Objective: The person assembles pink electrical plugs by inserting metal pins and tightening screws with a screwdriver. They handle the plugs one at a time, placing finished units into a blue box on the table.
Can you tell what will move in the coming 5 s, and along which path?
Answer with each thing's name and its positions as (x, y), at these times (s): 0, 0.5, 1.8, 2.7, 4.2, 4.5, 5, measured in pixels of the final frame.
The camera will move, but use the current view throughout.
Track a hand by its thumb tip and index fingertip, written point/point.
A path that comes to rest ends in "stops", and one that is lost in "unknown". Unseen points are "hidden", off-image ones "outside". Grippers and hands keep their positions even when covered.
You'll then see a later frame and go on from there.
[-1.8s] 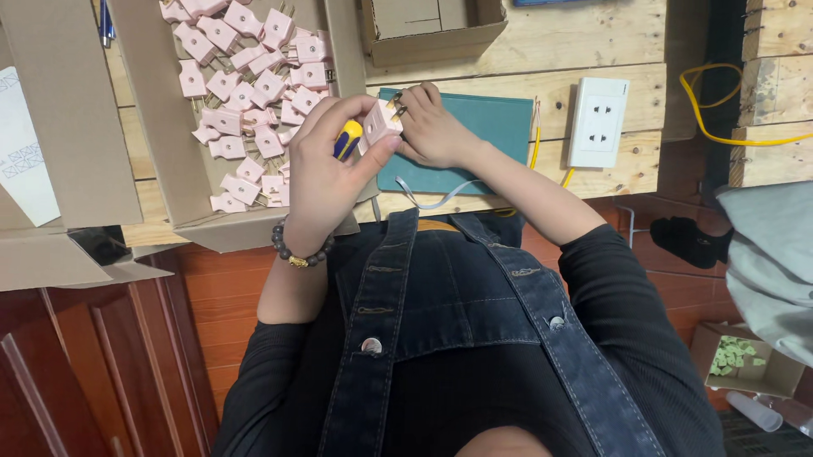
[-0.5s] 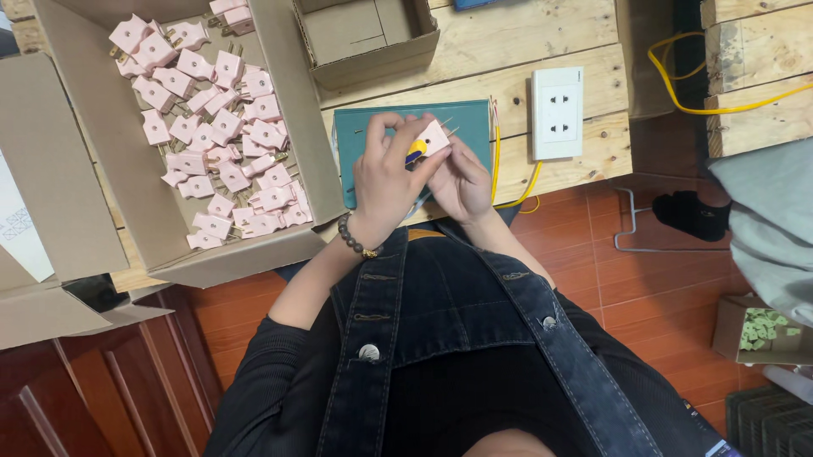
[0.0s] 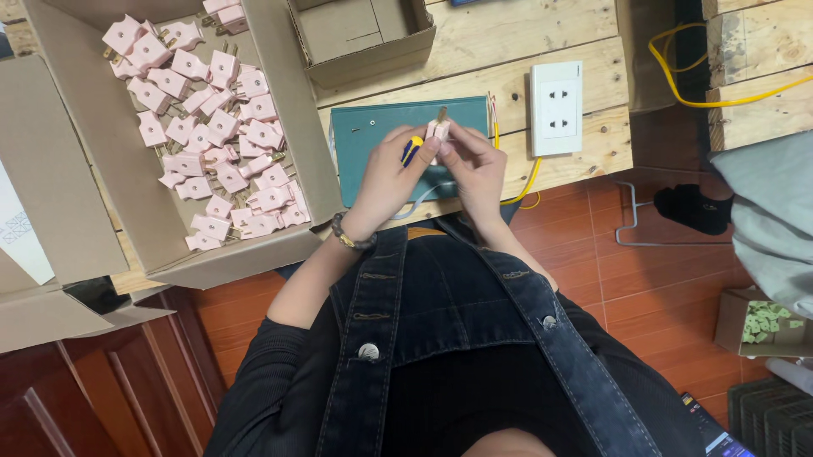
yellow and blue screwdriver: (412, 151) (411, 157) (410, 170) (397, 168) (411, 176) (370, 157) (275, 146)
pink plug body: (434, 133) (442, 138) (436, 146) (430, 152) (439, 164) (441, 157) (453, 156)
pink plug cover: (443, 132) (450, 138) (475, 122) hidden hidden hidden hidden
brass plug pin with screw terminal: hidden (439, 117) (426, 130) (419, 133) (432, 142) (431, 135) (444, 132)
left hand: (439, 138)/(441, 134) (436, 144)/(449, 132) (427, 143)/(442, 140) (422, 147)/(421, 162) (437, 161)/(438, 128) (404, 154)/(405, 139) (300, 152)/(272, 127)
right hand: (435, 146)/(447, 119) (442, 148)/(464, 116) (470, 134)/(482, 115) (441, 178)/(441, 122) (437, 199)/(456, 137) (445, 196)/(453, 129) (461, 198)/(470, 127)

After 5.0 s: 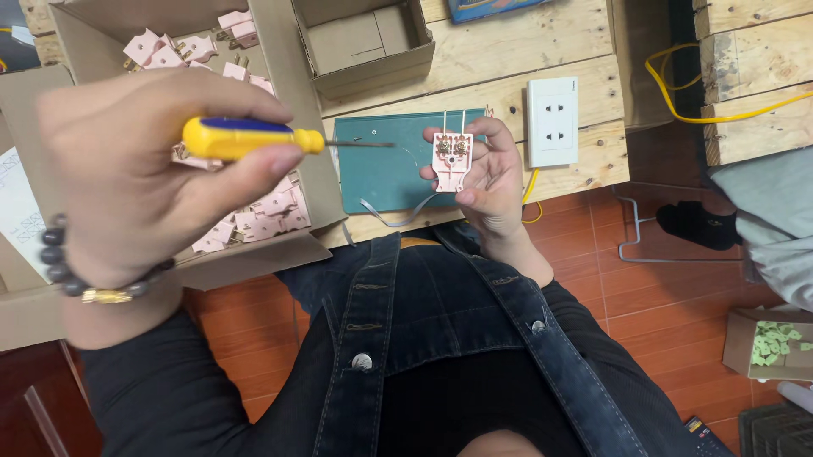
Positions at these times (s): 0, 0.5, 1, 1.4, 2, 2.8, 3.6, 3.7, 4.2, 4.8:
yellow and blue screwdriver: (282, 138) (362, 164) (377, 165) (421, 153) (406, 147) (401, 130) hidden hidden hidden (381, 118)
pink plug body: (451, 160) (451, 168) (449, 162) (454, 151) (433, 148) (422, 123) hidden hidden hidden (423, 137)
brass plug pin with screw terminal: (443, 137) (442, 144) (442, 139) (450, 131) (428, 124) hidden hidden hidden hidden hidden
left hand: (305, 144)/(280, 121) (375, 179)/(360, 153) (393, 183)/(333, 162) (350, 140)/(332, 194) (357, 157)/(355, 195) (443, 184)/(382, 168) (398, 137)/(396, 144) (399, 135)/(392, 152) (403, 131)/(393, 136) (415, 134)/(345, 145)
right hand: (458, 200)/(468, 133) (457, 207)/(471, 143) (453, 200)/(471, 137) (479, 161)/(476, 128) (436, 127)/(430, 112) (424, 116)/(423, 113) (430, 117)/(426, 113) (431, 118)/(426, 111) (429, 136)/(426, 112) (425, 117)/(421, 109)

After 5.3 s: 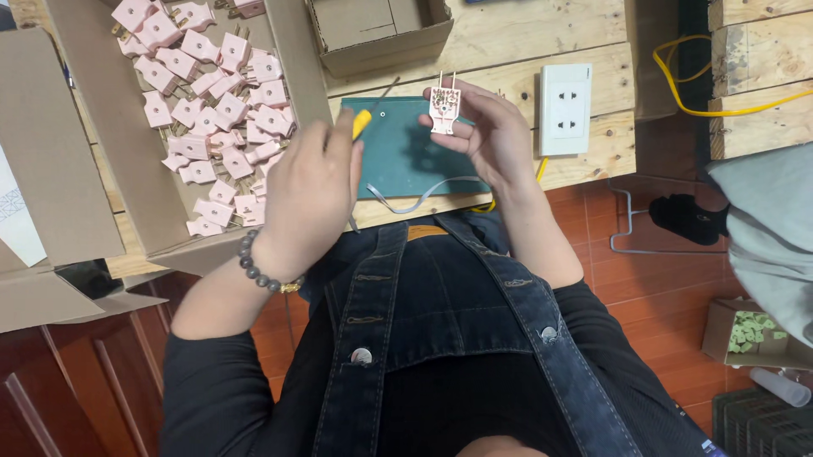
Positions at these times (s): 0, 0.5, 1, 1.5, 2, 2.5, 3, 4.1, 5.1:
yellow and blue screwdriver: (362, 121) (420, 140) (402, 135) (408, 143) stops
pink plug body: (443, 109) (475, 104) (459, 124) (441, 153) (447, 163) (446, 163) (438, 132) (424, 114) (432, 106)
brass plug pin with screw terminal: (440, 91) (465, 85) (447, 105) (428, 139) (430, 149) (432, 154) (425, 150) (422, 152) (454, 177)
left hand: (357, 146)/(347, 112) (418, 161)/(424, 139) (411, 156)/(407, 136) (407, 115)/(418, 103) (418, 129)/(434, 126) (424, 132)/(437, 138) (411, 126)/(423, 134) (405, 126)/(418, 132) (444, 145)/(459, 154)
right hand: (464, 95)/(440, 82) (494, 96)/(468, 75) (478, 117)/(450, 91) (445, 162)/(427, 125) (446, 173)/(432, 134) (444, 174)/(436, 144) (439, 142)/(437, 121) (427, 131)/(422, 127) (461, 177)/(441, 188)

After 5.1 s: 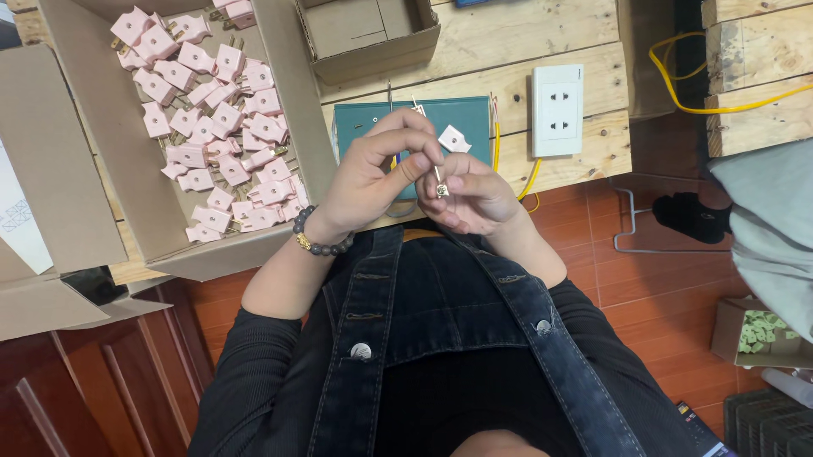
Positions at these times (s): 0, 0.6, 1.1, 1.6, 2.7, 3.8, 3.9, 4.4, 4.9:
yellow and blue screwdriver: (394, 155) (394, 155) (394, 155) (394, 155) (328, 160) (368, 196) (368, 194) (361, 184) (357, 176)
brass plug pin with screw terminal: (440, 183) (437, 180) (440, 175) (439, 180) (470, 142) (449, 152) (446, 152) (444, 144) (445, 141)
left hand: (427, 151)/(441, 160) (426, 150)/(442, 157) (422, 144)/(440, 153) (426, 151)/(442, 160) (366, 166)/(343, 117) (345, 216)/(356, 199) (347, 220)/(355, 194) (365, 206)/(322, 190) (366, 194)/(309, 188)
right hand: (449, 182)/(429, 193) (459, 168)/(430, 209) (437, 187)/(445, 172) (447, 165)/(430, 176) (476, 133)/(461, 139) (454, 141)/(442, 144) (451, 142)/(439, 143) (447, 140)/(437, 138) (446, 139)/(436, 137)

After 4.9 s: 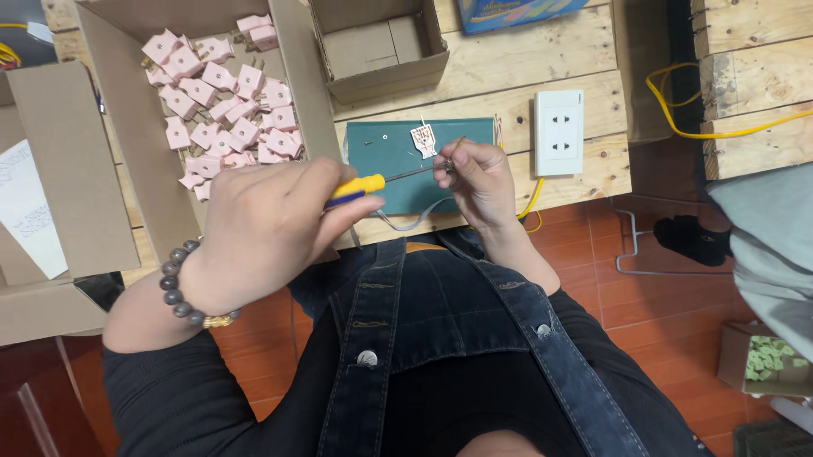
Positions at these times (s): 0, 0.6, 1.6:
yellow and blue screwdriver: (372, 184) (370, 180) (379, 156)
brass plug pin with screw terminal: (452, 156) (450, 155) (483, 126)
left hand: (380, 201)/(328, 194) (385, 190)/(322, 190) (382, 176)/(390, 147)
right hand: (454, 154)/(444, 152) (452, 152)/(441, 150) (487, 121)/(474, 117)

